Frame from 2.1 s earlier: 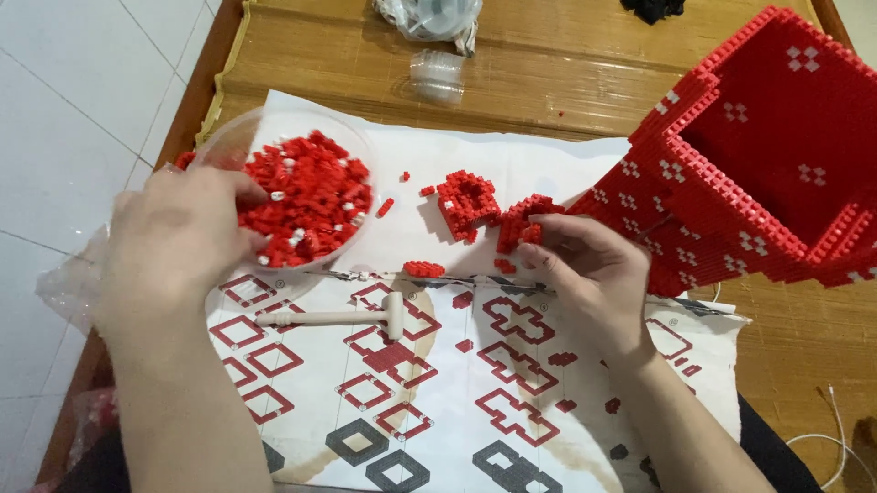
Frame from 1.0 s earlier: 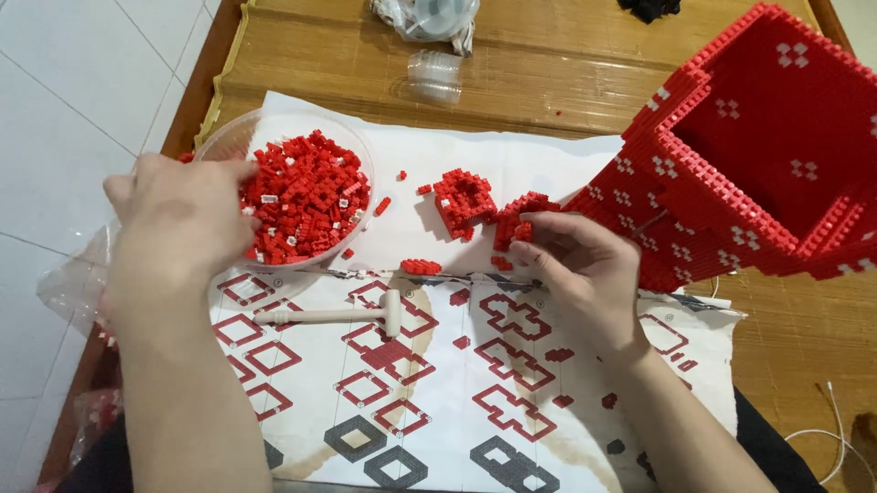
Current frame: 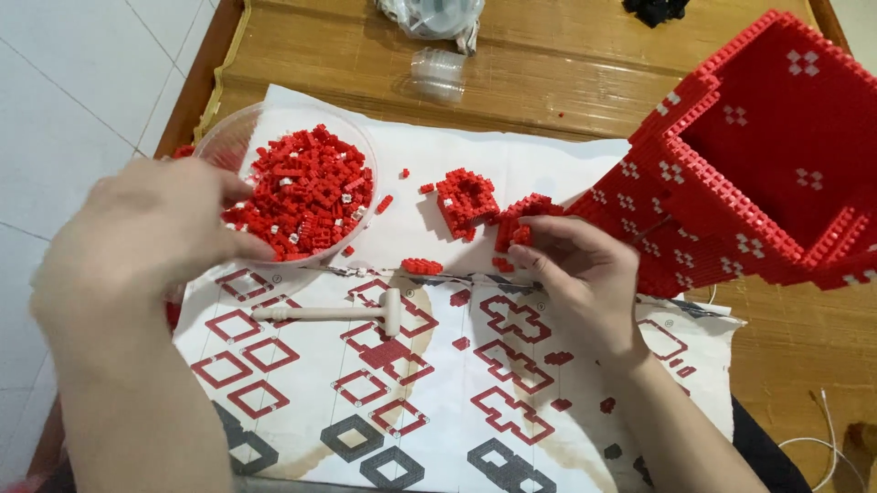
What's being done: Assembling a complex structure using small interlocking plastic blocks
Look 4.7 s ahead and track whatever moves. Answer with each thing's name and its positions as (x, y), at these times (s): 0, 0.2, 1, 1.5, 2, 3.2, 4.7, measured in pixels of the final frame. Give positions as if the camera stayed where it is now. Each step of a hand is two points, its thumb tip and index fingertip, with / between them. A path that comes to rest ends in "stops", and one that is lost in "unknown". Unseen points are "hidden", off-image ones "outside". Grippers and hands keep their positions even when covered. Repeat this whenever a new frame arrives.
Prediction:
small red block assembly: (521, 236) (519, 236) (524, 230) (552, 222) (557, 231) (573, 226) (602, 224)
left hand: (270, 249)/(250, 188) (272, 245)/(238, 212) (271, 177)/(297, 164) (256, 126)/(286, 110) (534, 248)/(525, 221) (531, 254)/(532, 218) (497, 266)/(512, 262)
right hand: (520, 254)/(525, 222) (514, 255)/(522, 221) (522, 253)/(528, 216) (547, 239)/(549, 207) (556, 250)/(555, 208) (580, 240)/(573, 209) (601, 245)/(595, 217)

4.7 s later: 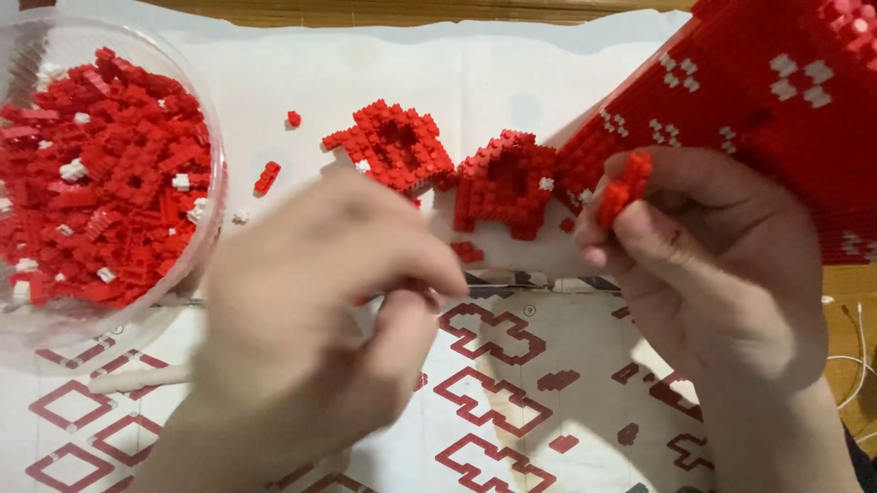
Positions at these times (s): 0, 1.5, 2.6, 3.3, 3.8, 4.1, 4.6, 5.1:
small red block assembly: (623, 189) (634, 224) (669, 378) (702, 276) (640, 227) (637, 216) (730, 284) (669, 286)
small flat red block piece: (467, 252) (528, 291) (554, 413) (592, 343) (571, 304) (561, 294) (616, 377) (568, 391)
left hand: (444, 290)/(469, 280) (522, 317)/(506, 288) (534, 440)/(521, 432) (578, 381)/(565, 371) (522, 316)/(528, 314) (512, 314)/(519, 305) outside/(605, 432) outside/(523, 406)
right hand: (622, 226)/(610, 176) (633, 291)/(635, 234) (589, 375)/(607, 424) (618, 336)/(620, 340) (589, 306)/(612, 272) (579, 295)/(598, 267) (641, 414)/(716, 365) (602, 379)/(658, 345)

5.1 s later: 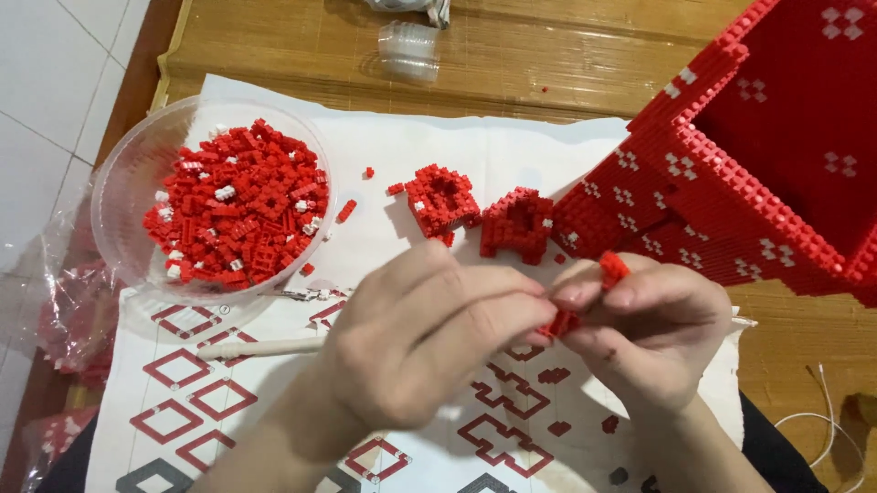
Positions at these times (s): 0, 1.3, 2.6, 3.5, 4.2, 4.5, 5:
small red block assembly: (614, 270) (560, 256) (536, 279) (532, 280) (542, 285) (551, 292) (555, 295)
left hand: (519, 322)/(538, 298) (355, 195)/(377, 209) (522, 272)/(531, 256) (522, 271)/(523, 258) (528, 289)/(523, 278) (535, 301)/(532, 281) (531, 307)/(532, 283)
right hand: (580, 330)/(609, 301) (557, 279)/(554, 236) (529, 313)/(548, 282) (526, 305)/(536, 280) (535, 297)/(543, 271) (542, 303)/(551, 276) (543, 321)/(566, 271)

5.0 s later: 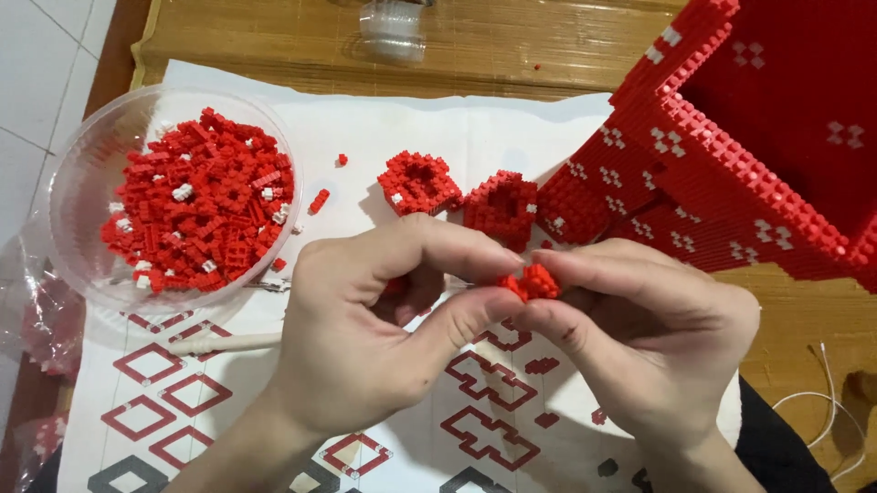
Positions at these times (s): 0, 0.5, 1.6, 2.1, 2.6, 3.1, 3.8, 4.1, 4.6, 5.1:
small red block assembly: (536, 282) (532, 282) (533, 287) (515, 281) (514, 288) (574, 237) (567, 246) (567, 249) (562, 247) (537, 290)
left hand: (508, 295)/(509, 270) (506, 290)/(509, 269) (509, 294)/(511, 277) (502, 275)/(517, 254) (521, 285)/(512, 270) (456, 249)/(494, 252) (518, 276)/(506, 258) (515, 281)/(509, 260) (523, 289)/(527, 264) (507, 296)/(522, 264)
right hand: (525, 310)/(549, 256) (514, 309)/(547, 264) (525, 327)/(547, 268) (509, 307)/(531, 265) (507, 291)/(537, 261) (587, 248)/(563, 211) (571, 260)/(565, 233) (571, 260)/(565, 245) (566, 273)/(559, 221) (544, 314)/(528, 257)

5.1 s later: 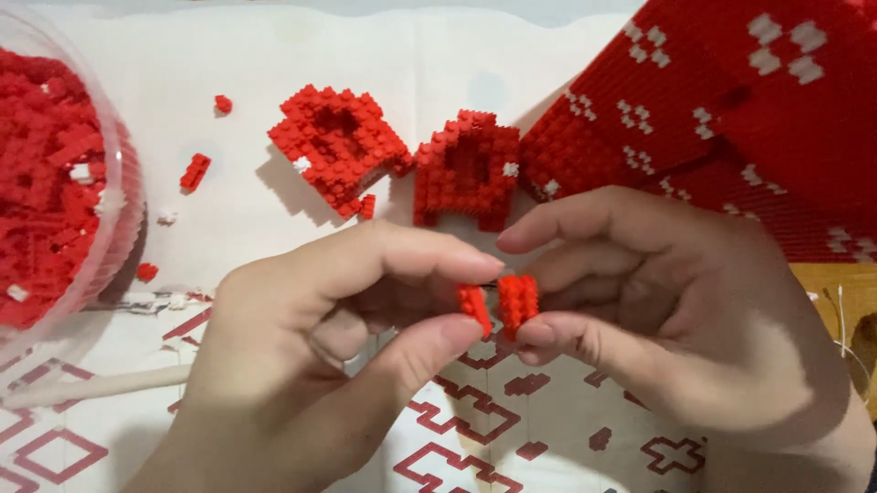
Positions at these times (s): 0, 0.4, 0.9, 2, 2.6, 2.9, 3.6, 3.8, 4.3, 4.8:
small red block assembly: (518, 303) (511, 310) (519, 303) (524, 320) (527, 319) (530, 315) (519, 320) (515, 312) (508, 280) (497, 294)
narrow red brick: (474, 308) (480, 315) (491, 307) (489, 305) (490, 302) (492, 300) (480, 304) hidden hidden hidden
left hand: (467, 330)/(490, 278) (475, 332)/(506, 281) (480, 327)/(509, 275) (489, 328)/(499, 280) (490, 324)/(494, 284) (491, 324)/(490, 289) (504, 321)/(497, 296) (485, 317)/(478, 295) (487, 299)/(471, 292) (502, 323)/(473, 300)
right hand: (528, 339)/(504, 250) (525, 343)/(505, 257) (527, 338)/(508, 250) (523, 354)/(532, 284) (523, 362)/(535, 280) (529, 363)/(533, 277) (540, 342)/(537, 283) (531, 342)/(526, 281) (511, 291)/(516, 256) (516, 299)/(532, 244)

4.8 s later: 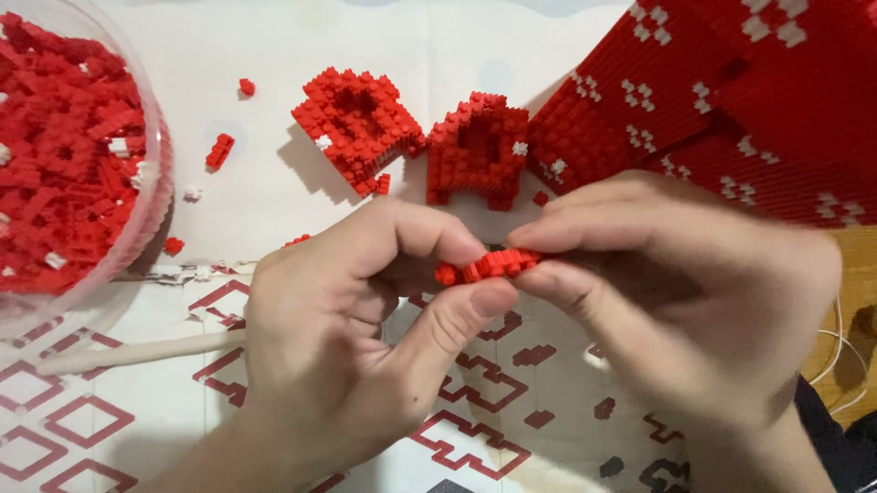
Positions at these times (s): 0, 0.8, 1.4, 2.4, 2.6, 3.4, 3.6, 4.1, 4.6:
small red block assembly: (502, 264) (548, 298) (511, 278) (512, 318) (508, 329) (450, 208) (452, 215) (443, 209) (434, 253)
left hand: (506, 289)/(479, 269) (485, 336)/(498, 308) (473, 290)/(470, 275) (504, 254)/(492, 248) (524, 242)/(513, 233) (379, 218)/(365, 199) (375, 211)/(374, 204) (423, 234)/(430, 195) (427, 298)/(422, 240)
right hand: (520, 270)/(534, 218) (604, 319)/(596, 241) (542, 273)/(543, 242) (529, 325)/(529, 279) (522, 320)/(531, 278) (458, 219)/(467, 199) (463, 231)/(470, 203) (473, 226)/(469, 230) (472, 254)/(468, 260)

